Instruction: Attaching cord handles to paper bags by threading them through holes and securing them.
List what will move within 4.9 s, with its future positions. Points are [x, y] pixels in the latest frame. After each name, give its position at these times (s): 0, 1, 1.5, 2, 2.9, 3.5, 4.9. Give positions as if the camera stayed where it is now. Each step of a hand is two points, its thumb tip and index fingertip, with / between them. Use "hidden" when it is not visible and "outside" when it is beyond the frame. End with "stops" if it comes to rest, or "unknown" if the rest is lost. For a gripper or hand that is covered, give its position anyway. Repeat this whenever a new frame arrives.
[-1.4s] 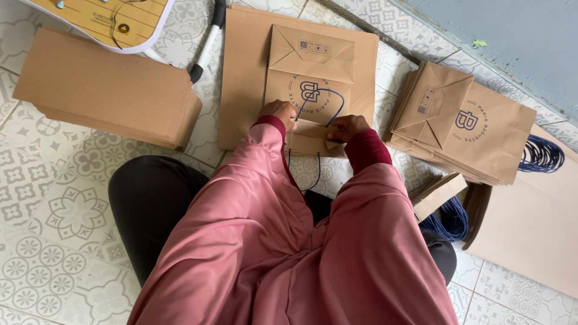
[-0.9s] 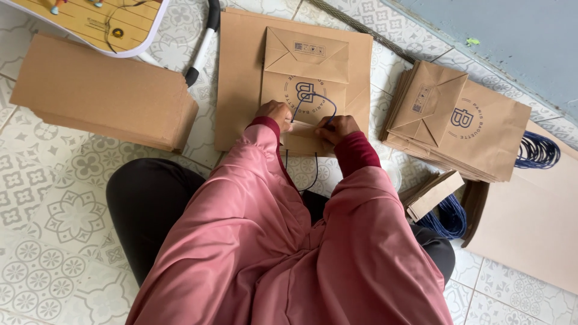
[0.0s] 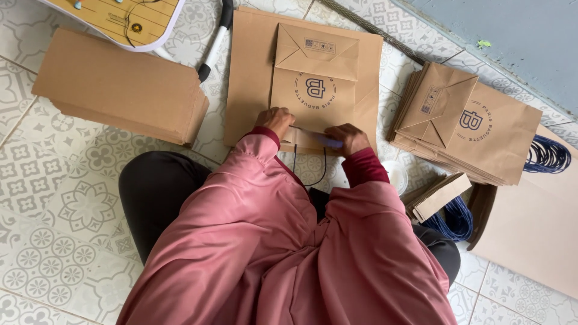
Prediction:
brown paper bag with blue cord handles: [314, 88] [315, 92] [315, 91] [309, 93] [308, 90] [308, 93] [312, 103]
left hand: [283, 126]/[287, 127] [290, 162]/[291, 140] [295, 162]/[292, 146] [298, 161]/[303, 136] [310, 168]/[318, 139] [294, 167]/[295, 142] [281, 140]/[278, 130]
right hand: [327, 144]/[327, 133] [295, 152]/[299, 132] [295, 152]/[296, 132] [308, 151]/[325, 136] [322, 152]/[341, 137] [295, 156]/[303, 138] [339, 164]/[342, 152]

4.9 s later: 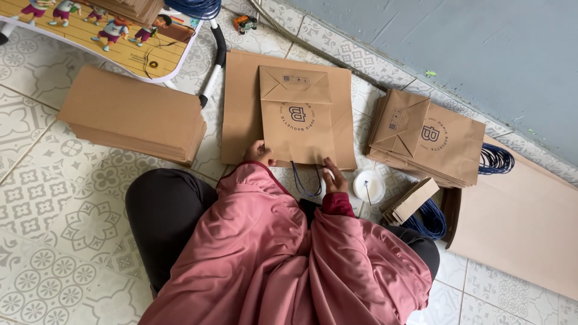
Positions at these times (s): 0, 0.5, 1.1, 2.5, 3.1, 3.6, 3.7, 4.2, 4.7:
brown paper bag with blue cord handles: [297, 116] [304, 112] [278, 122] [277, 122] [286, 115] [382, 169] [408, 176] [465, 117] [432, 128]
left hand: [271, 151]/[268, 143] [289, 154]/[283, 147] [250, 133]/[244, 116] [247, 124]/[238, 109] [237, 136]/[222, 128] [315, 183]/[306, 161] [341, 187]/[335, 163] [402, 122]/[399, 103] [395, 136]/[380, 119]
right hand: [324, 168]/[327, 157] [305, 157]/[319, 150] [325, 150]/[330, 143] [317, 151]/[330, 139] [336, 144]/[349, 125] [438, 219]/[452, 204] [458, 227]/[476, 214] [503, 168]/[524, 162] [462, 161]/[482, 158]

